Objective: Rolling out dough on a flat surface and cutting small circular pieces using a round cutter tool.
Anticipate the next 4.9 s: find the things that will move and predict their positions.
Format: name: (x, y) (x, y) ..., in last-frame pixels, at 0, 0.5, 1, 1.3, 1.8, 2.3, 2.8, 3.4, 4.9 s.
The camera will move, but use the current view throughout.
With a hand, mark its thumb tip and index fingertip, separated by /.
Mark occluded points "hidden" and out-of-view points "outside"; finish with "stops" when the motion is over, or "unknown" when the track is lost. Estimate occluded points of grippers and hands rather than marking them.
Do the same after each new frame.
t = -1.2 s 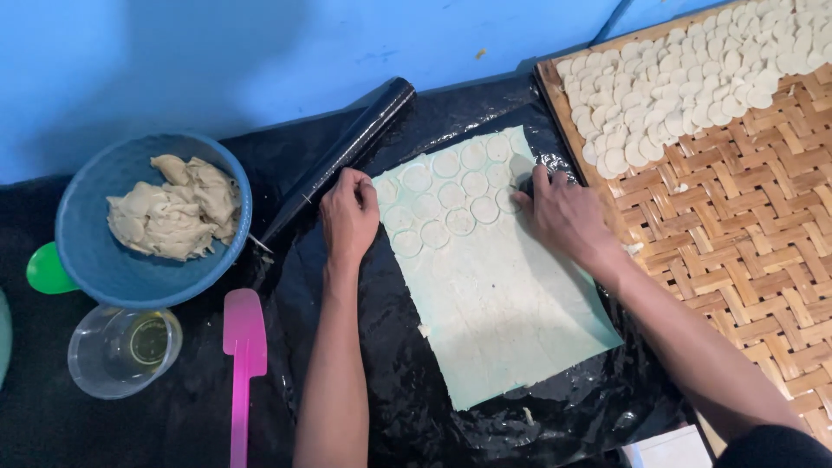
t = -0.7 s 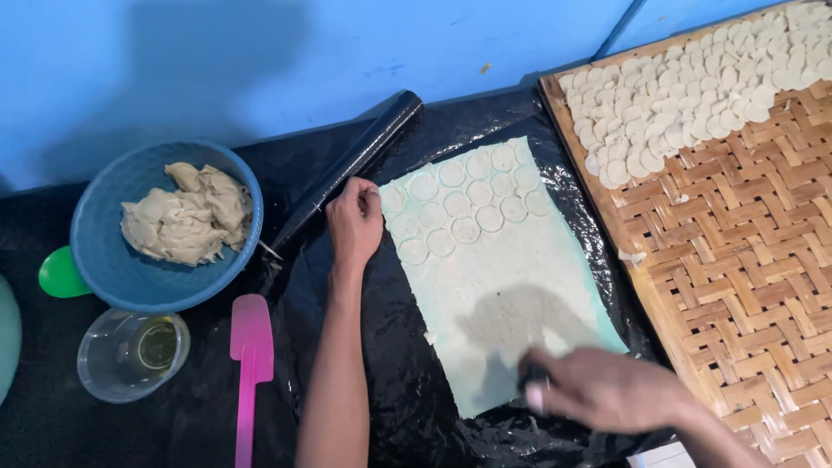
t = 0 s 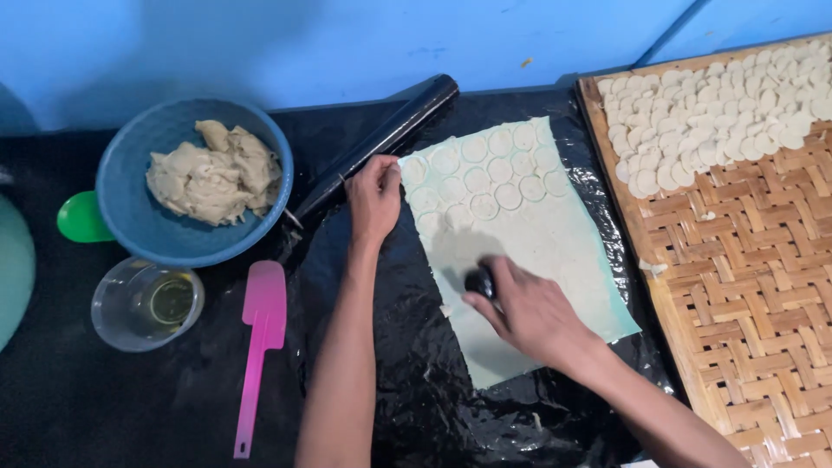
small black round cutter: (480, 282) (435, 246) (437, 244) (461, 235) (464, 238) (462, 233) (487, 221) (489, 226) (513, 213)
right hand: (468, 301)/(487, 276) (419, 260)/(445, 240) (423, 256)/(445, 234) (445, 248)/(466, 225) (453, 251)/(472, 228) (450, 243)/(472, 224) (470, 233)/(489, 218) (473, 233)/(502, 221) (503, 217)/(529, 207)

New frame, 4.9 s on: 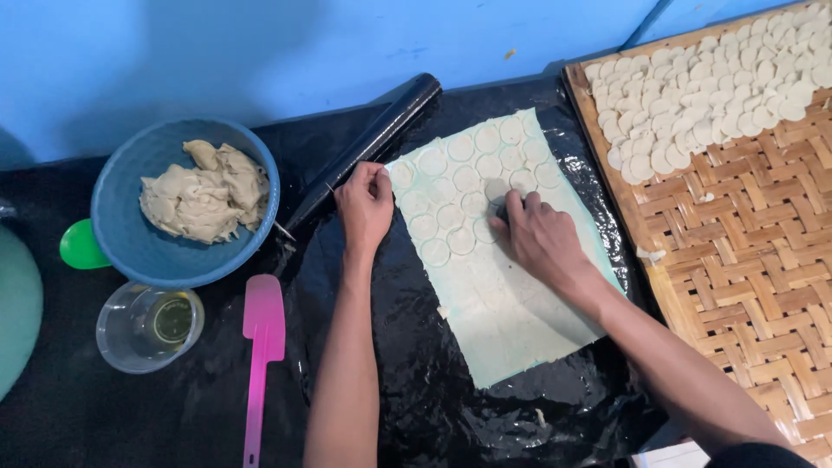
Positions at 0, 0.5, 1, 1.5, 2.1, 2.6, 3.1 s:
small black round cutter: (506, 212) (507, 212) (542, 202) (534, 208) (572, 193) (558, 193) (595, 186)
right hand: (496, 217)/(522, 204) (495, 219)/(523, 202) (531, 214)/(556, 186) (519, 211)/(547, 201) (560, 197)/(587, 186) (547, 198)/(578, 188) (579, 182)/(603, 189)

